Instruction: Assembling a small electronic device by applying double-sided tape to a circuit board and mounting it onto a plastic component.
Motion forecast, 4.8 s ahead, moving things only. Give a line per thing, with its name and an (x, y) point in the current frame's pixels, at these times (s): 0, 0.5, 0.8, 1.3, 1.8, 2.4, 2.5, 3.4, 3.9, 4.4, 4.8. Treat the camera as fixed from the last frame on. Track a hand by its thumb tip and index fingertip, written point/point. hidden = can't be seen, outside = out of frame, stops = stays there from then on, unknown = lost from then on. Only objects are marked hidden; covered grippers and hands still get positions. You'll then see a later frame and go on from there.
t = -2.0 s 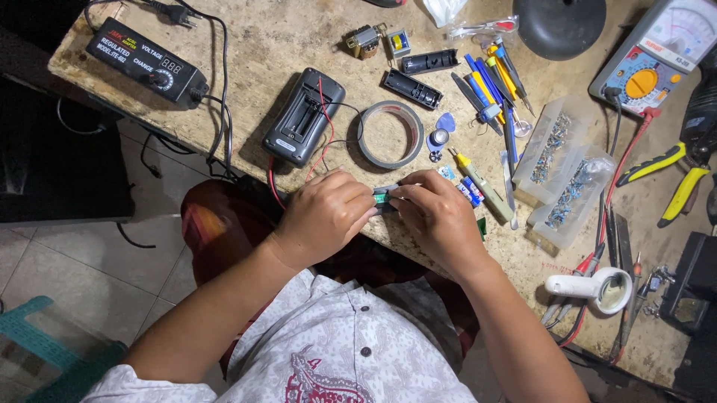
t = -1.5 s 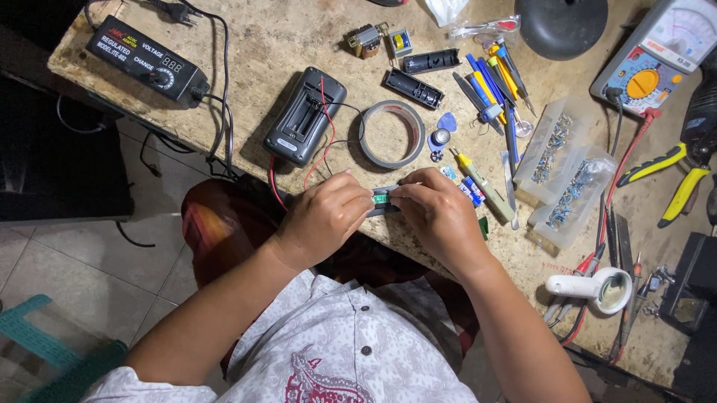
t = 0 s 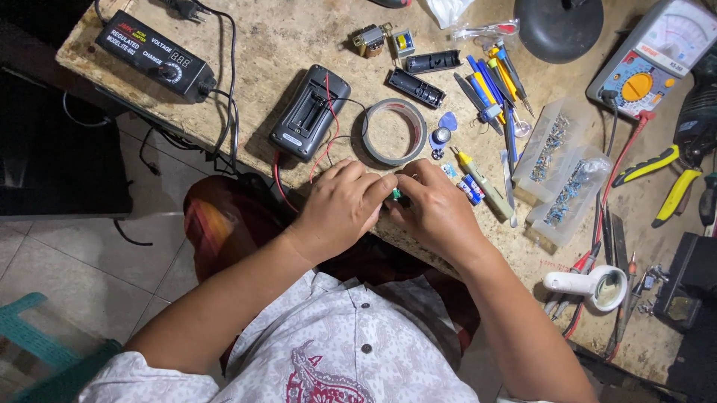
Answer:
small green circuit board with wires: (395, 195) (386, 197) stops
flat black plastic cover: (398, 198) (391, 198) (387, 196) (387, 199) (388, 203) (390, 205) (390, 206) (387, 205) (383, 203) stops
left hand: (376, 200)/(392, 179) (375, 204)/(378, 182) (373, 206)/(378, 182) (376, 203)/(371, 182) (373, 215)/(374, 191) (375, 216)/(374, 191) (374, 216)/(374, 191) (371, 216)/(369, 195) (370, 220)/(367, 197) (368, 220)/(375, 181) (368, 219)/(375, 181)
right hand: (393, 208)/(393, 189) (394, 208)/(392, 190) (395, 206)/(392, 192) (394, 215)/(390, 190) (392, 221)/(392, 187) (386, 210)/(387, 192) (386, 209)/(385, 192) (382, 211)/(385, 193) stops

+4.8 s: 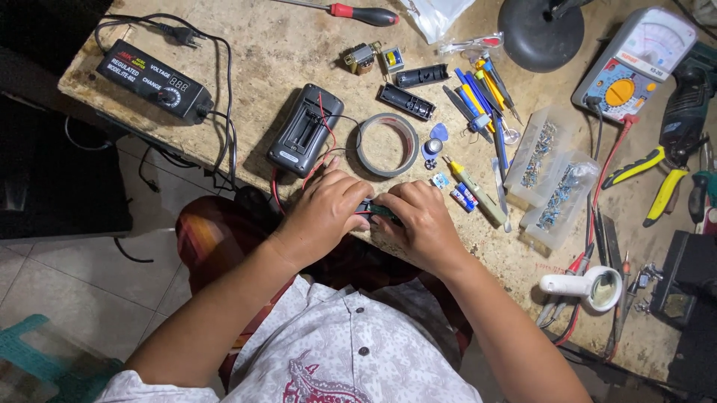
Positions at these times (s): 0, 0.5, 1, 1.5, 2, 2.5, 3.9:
left hand: (366, 228)/(372, 191) (368, 228)/(366, 204) (368, 230)/(366, 205) (366, 228)/(372, 192) (368, 227)/(371, 196) (376, 220)/(371, 211) (374, 219)/(381, 191)
right hand: (376, 219)/(377, 203) (382, 222)/(385, 207) (378, 215)/(383, 204) (377, 223)/(382, 197) (389, 227)/(392, 195) (395, 219)/(401, 199) (374, 220)/(389, 189)

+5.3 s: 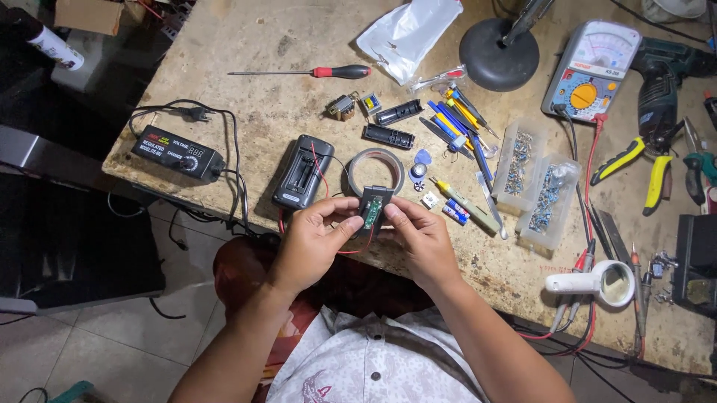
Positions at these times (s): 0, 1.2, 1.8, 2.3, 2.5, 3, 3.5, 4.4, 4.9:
small green circuit board with wires: (372, 213) (357, 179) (365, 179) (370, 178) (369, 178) (363, 177) (362, 172) (345, 144) (344, 146)
flat black plastic cover: (374, 208) (359, 170) (366, 171) (371, 169) (370, 170) (365, 168) (362, 168) (343, 140) (346, 147)
left hand: (360, 219)/(362, 202) (341, 176)/(340, 166) (351, 187)/(351, 173) (355, 180)/(353, 166) (356, 182)/(352, 168) (353, 182)/(348, 168) (351, 181)/(344, 164) (337, 154)/(338, 137) (330, 159)/(335, 139)
right hand: (389, 207)/(381, 195) (364, 175)/(367, 169) (371, 172)/(365, 170) (380, 172)/(380, 171) (379, 171)/(379, 170) (368, 166)/(372, 163) (368, 164)/(369, 158) (355, 188)/(378, 151) (363, 198)/(371, 189)

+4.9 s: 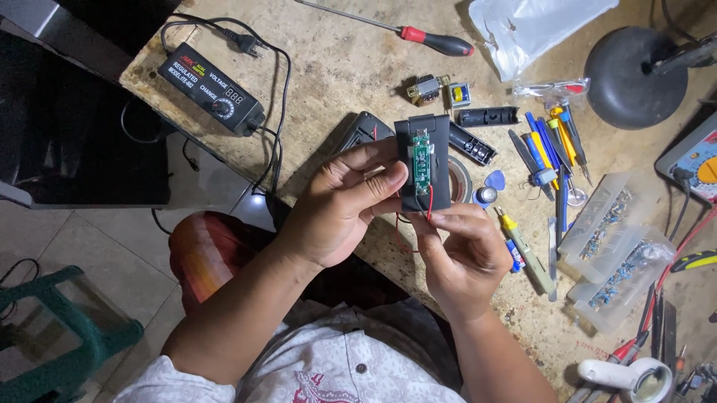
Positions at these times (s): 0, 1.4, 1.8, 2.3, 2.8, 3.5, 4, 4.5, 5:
small green circuit board with wires: (421, 161) (461, 216) (453, 218) (460, 225) (448, 209) (442, 219) (443, 224) (458, 217) (453, 215)
flat black plastic cover: (423, 162) (471, 205) (463, 208) (473, 216) (461, 208) (450, 225) (442, 232) (452, 229) (447, 224)
left hand: (399, 173)/(412, 145) (441, 219)/(458, 200) (440, 215)/(452, 199) (445, 217)/(464, 180) (437, 235)/(441, 204) (436, 242)/(439, 218) (436, 243)/(438, 220) (447, 283)/(450, 230) (436, 253)/(445, 226)
right hand: (418, 223)/(436, 222) (481, 220)/(473, 208) (475, 222)/(467, 208) (473, 239)/(479, 231) (441, 250)/(463, 224) (429, 257)/(462, 195) (422, 258)/(455, 202) (443, 244)/(466, 197) (436, 241)/(463, 200)

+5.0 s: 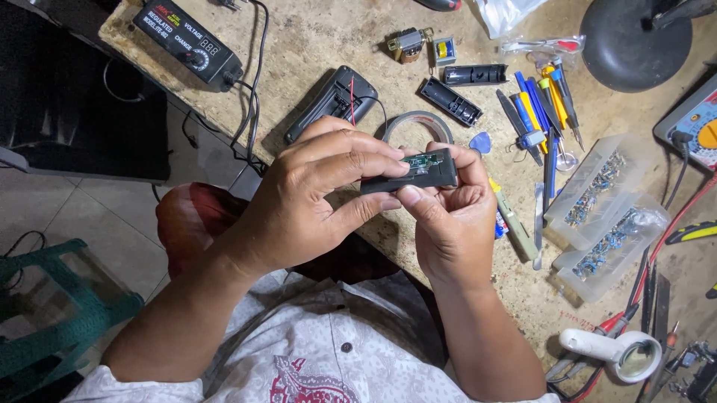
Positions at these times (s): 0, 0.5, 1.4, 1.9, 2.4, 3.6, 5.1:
small green circuit board with wires: (419, 162) (408, 165) (408, 173) (410, 173) (415, 179) (408, 173) (406, 173)
flat black plastic cover: (412, 172) (408, 171) (413, 180) (413, 183) (417, 184) (400, 184) (399, 184)
left hand: (397, 198)/(404, 168) (389, 202)/(391, 174) (383, 198)/(392, 171) (392, 188)/(405, 158) (404, 189)/(410, 167) (392, 214)/(378, 180) (392, 217)/(377, 183)
right hand: (404, 193)/(435, 153) (395, 199)/(432, 144) (397, 210)/(433, 152) (398, 213)/(436, 157) (398, 216)/(421, 178) (404, 208)/(427, 165) (404, 206)/(426, 164)

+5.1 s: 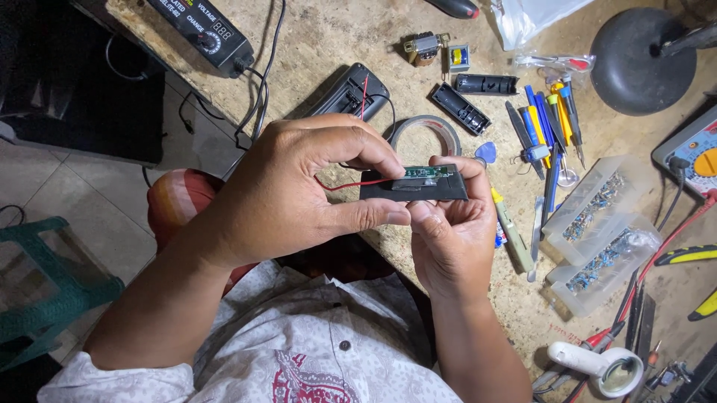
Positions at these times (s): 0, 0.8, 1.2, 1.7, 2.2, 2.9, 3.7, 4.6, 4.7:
small green circuit board with wires: (425, 172) (423, 175) (423, 174) (422, 175) (353, 175) (369, 197) (402, 202) stops
flat black plastic cover: (416, 184) (414, 186) (414, 185) (414, 186) (345, 183) (372, 200) (401, 210) (387, 211) (388, 211)
left hand: (410, 216)/(398, 180) (412, 217)/(400, 181) (410, 219)/(401, 180) (407, 218)/(400, 181) (346, 213)/(336, 182) (367, 227)/(371, 189) (387, 234)/(387, 205) (375, 237)/(372, 197) (376, 238)/(371, 196)
right hand: (417, 205)/(440, 166) (415, 208)/(439, 168) (414, 210)/(439, 166) (413, 211)/(438, 167) (369, 206)/(385, 153) (421, 264)/(428, 252) (437, 265)/(441, 256) stops

